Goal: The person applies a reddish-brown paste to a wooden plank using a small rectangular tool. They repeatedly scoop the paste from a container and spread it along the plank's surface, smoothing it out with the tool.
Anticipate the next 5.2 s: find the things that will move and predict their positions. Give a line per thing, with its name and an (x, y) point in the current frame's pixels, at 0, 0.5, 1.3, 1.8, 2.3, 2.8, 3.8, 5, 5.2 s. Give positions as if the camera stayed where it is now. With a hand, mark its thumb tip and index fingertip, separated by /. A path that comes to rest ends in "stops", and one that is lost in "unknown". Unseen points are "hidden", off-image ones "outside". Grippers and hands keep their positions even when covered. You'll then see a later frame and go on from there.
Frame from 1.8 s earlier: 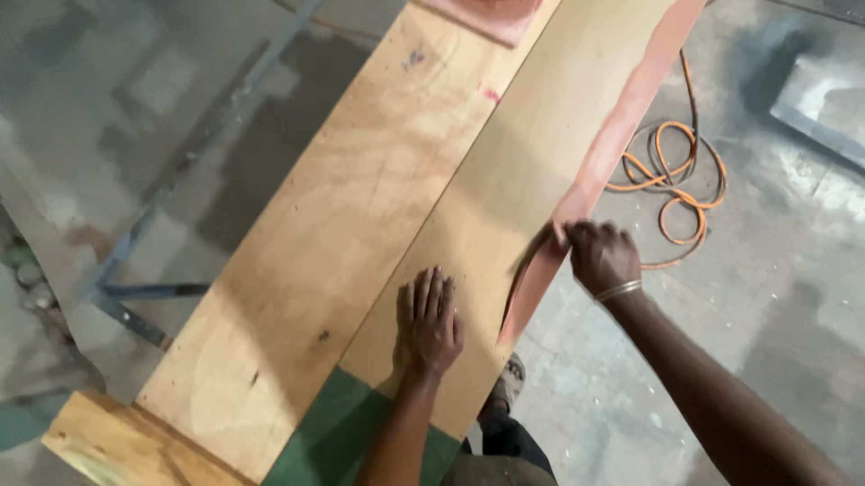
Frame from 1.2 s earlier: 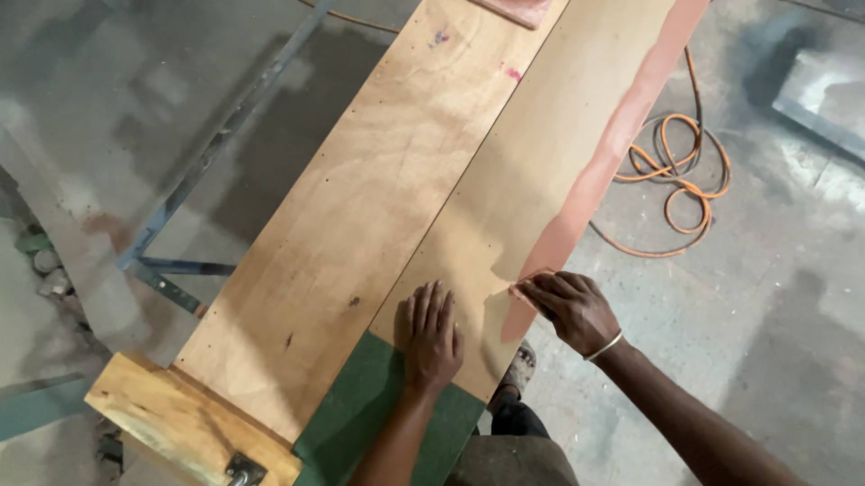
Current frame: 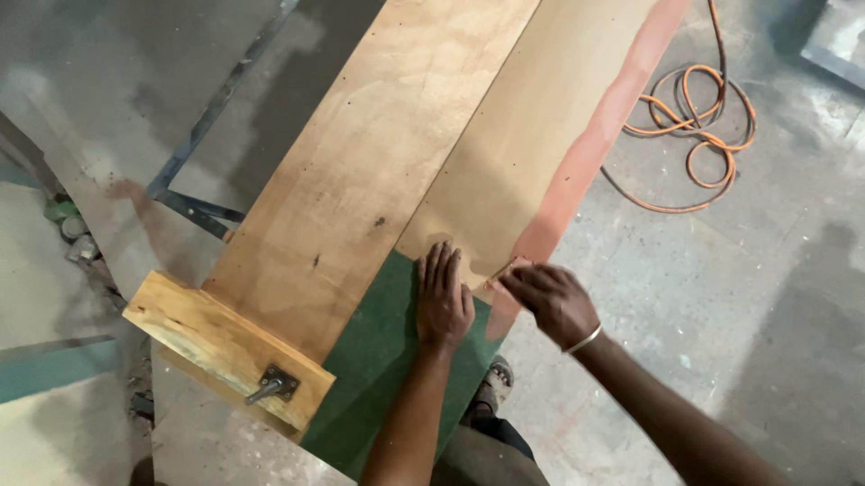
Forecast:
small rectangular putty scraper: (508, 274) (525, 256) (457, 426) (447, 417) outside (445, 442) outside (277, 463) (282, 462)
left hand: (461, 282)/(455, 250) (461, 280)/(455, 252) (409, 365)/(409, 332) (409, 376)/(410, 341) (407, 394)/(408, 359) (375, 441)/(388, 410) (206, 437)/(193, 410) (241, 471)/(209, 436) (245, 462)/(213, 433)
right hand: (530, 296)/(504, 276) (531, 265)/(528, 255) (467, 461)/(458, 438) (455, 419)/(458, 411) outside (445, 453)/(452, 446) outside (300, 473)/(265, 456) (302, 475)/(271, 463)

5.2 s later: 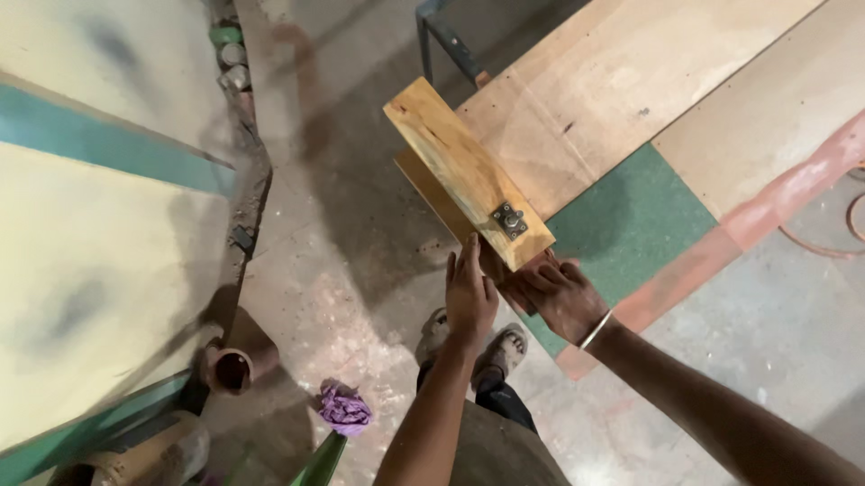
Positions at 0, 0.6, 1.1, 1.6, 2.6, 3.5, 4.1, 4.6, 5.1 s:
small rectangular putty scraper: (523, 285) (523, 285) (552, 263) (547, 285) (549, 313) (636, 193) (577, 204) (649, 166) (672, 144)
left hand: (481, 276)/(474, 236) (471, 270)/(458, 234) (478, 274)/(463, 236) (475, 274)/(459, 237) (462, 264)/(453, 227) (540, 166)/(533, 145) (539, 142)/(524, 124) (543, 153)/(536, 147) (537, 153)/(531, 155)
right hand: (539, 302)/(514, 282) (525, 303)/(504, 284) (566, 281)/(540, 261) (574, 299)/(551, 282) (564, 309)/(551, 295) (638, 203)/(635, 193) (598, 214)/(575, 198) (663, 184)/(649, 167) (684, 146)/(678, 136)

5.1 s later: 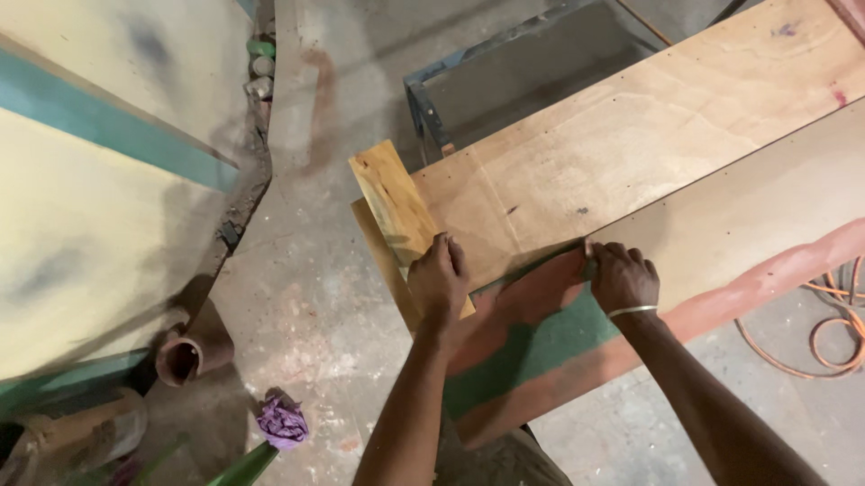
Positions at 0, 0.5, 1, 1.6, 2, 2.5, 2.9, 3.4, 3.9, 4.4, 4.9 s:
small rectangular putty scraper: (589, 257) (514, 311) (521, 322) (574, 276) (544, 266) (607, 255) (655, 233) (645, 264) (671, 262) (612, 275) (651, 345)
left hand: (453, 242)/(450, 241) (434, 279)/(424, 260) (459, 317)/(439, 296) (506, 241)/(497, 216) (506, 241)/(499, 215) (507, 244)/(500, 220) (508, 251)/(502, 225) (511, 255)/(505, 231) (528, 301)/(523, 272) (558, 325)/(543, 297) (580, 343)/(562, 320)
right hand: (598, 262)/(596, 251) (526, 325)/(514, 305) (531, 330)/(524, 322) (588, 282)/(579, 268) (558, 268)/(557, 262) (620, 276)/(603, 254) (665, 240)/(664, 238) (652, 285)/(635, 266) (685, 278)/(684, 264) (627, 284)/(613, 269) (659, 343)/(642, 330)

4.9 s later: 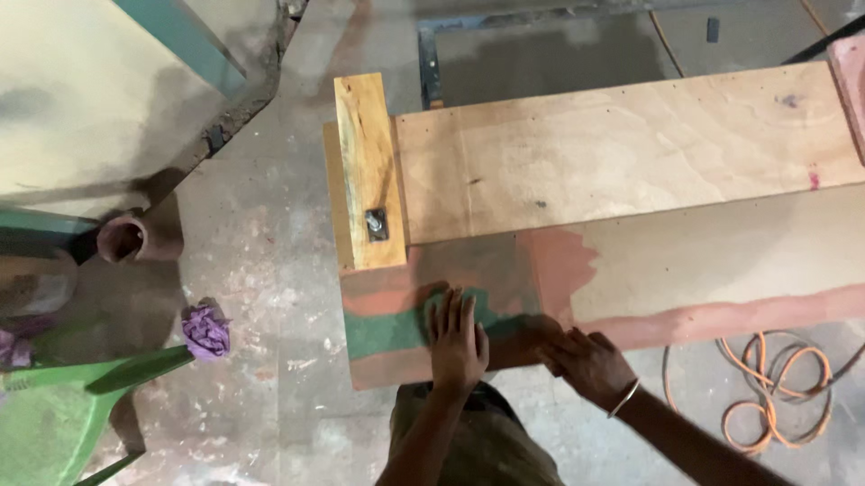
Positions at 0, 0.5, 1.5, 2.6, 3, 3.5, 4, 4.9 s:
small rectangular putty scraper: (549, 351) (536, 350) (550, 247) (599, 286) (565, 330) (597, 309) (656, 235) (605, 226)
left hand: (478, 321)/(470, 295) (484, 332)/(476, 306) (494, 331)/(487, 302) (507, 337)/(498, 310) (511, 333)/(506, 306) (526, 320)/(524, 296) (542, 238)/(546, 208) (560, 184)/(572, 170)
right hand: (556, 352)/(546, 335) (556, 373)/(542, 350) (567, 257)/(550, 240) (609, 308)/(605, 301) (575, 349)/(571, 330) (604, 317)/(605, 309) (651, 248)/(650, 226) (616, 234)/(610, 223)

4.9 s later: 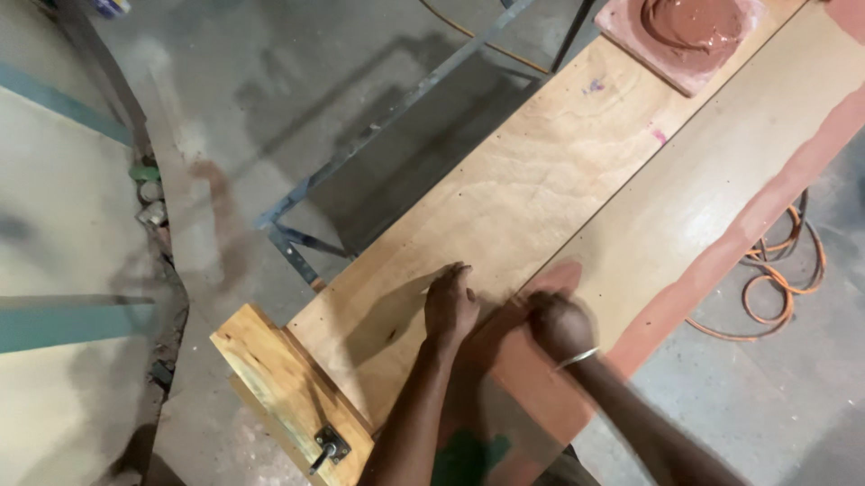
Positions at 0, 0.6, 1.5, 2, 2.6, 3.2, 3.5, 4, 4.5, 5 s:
small rectangular putty scraper: (524, 302) (574, 279) (650, 236) (714, 123) (700, 28) (667, 42) (684, 62) (682, 40) (682, 66) (789, 36)
left hand: (464, 285)/(466, 263) (476, 289)/(469, 267) (590, 254)/(598, 215) (670, 171)/(667, 137) (669, 111)/(655, 83) (670, 119)/(653, 92) (667, 115)/(648, 87) (664, 121)/(641, 92) (667, 116)/(641, 90) (666, 101)/(649, 80)
right hand: (537, 306)/(527, 295) (580, 289)/(574, 284) (665, 228)/(653, 234) (729, 115)/(718, 124) (725, 33)/(708, 24) (672, 28)/(667, 33) (700, 69)/(685, 62) (690, 55)/(681, 53) (697, 64)/(686, 62) (804, 38)/(792, 27)

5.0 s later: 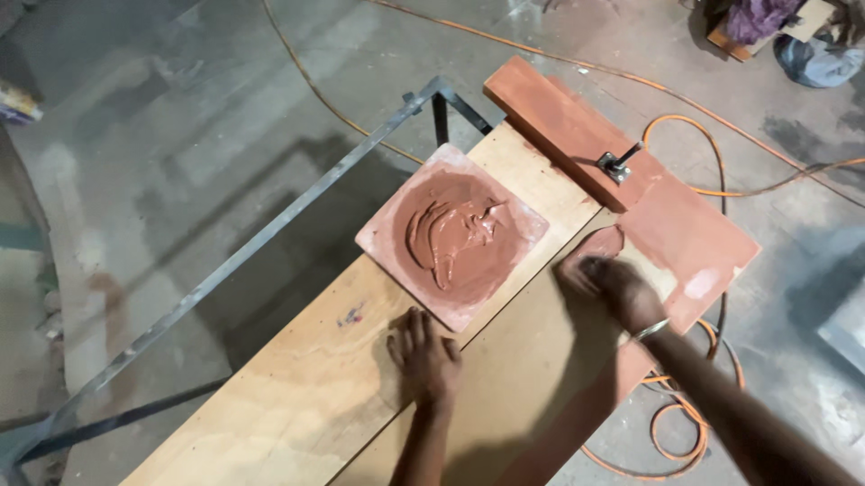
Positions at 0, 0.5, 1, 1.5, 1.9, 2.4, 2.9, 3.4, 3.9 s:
small rectangular putty scraper: (581, 270) (598, 251) (597, 225) (558, 268) (562, 275) (589, 257) (521, 334) (552, 302) (538, 298)
left hand: (442, 336)/(422, 311) (439, 299)/(409, 267) (441, 299)/(418, 263) (439, 298)/(415, 262) (422, 328)/(398, 293) (407, 343)/(385, 309) (406, 340)/(384, 305) (406, 341)/(383, 307) (408, 348)/(385, 313)
right hand: (598, 274)/(583, 260) (605, 251)/(607, 248) (605, 235)/(601, 222) (571, 271)/(571, 263) (581, 302)/(562, 277) (595, 265)/(596, 258) (522, 342)/(516, 334) (580, 316)/(564, 296) (552, 309)/(545, 295)

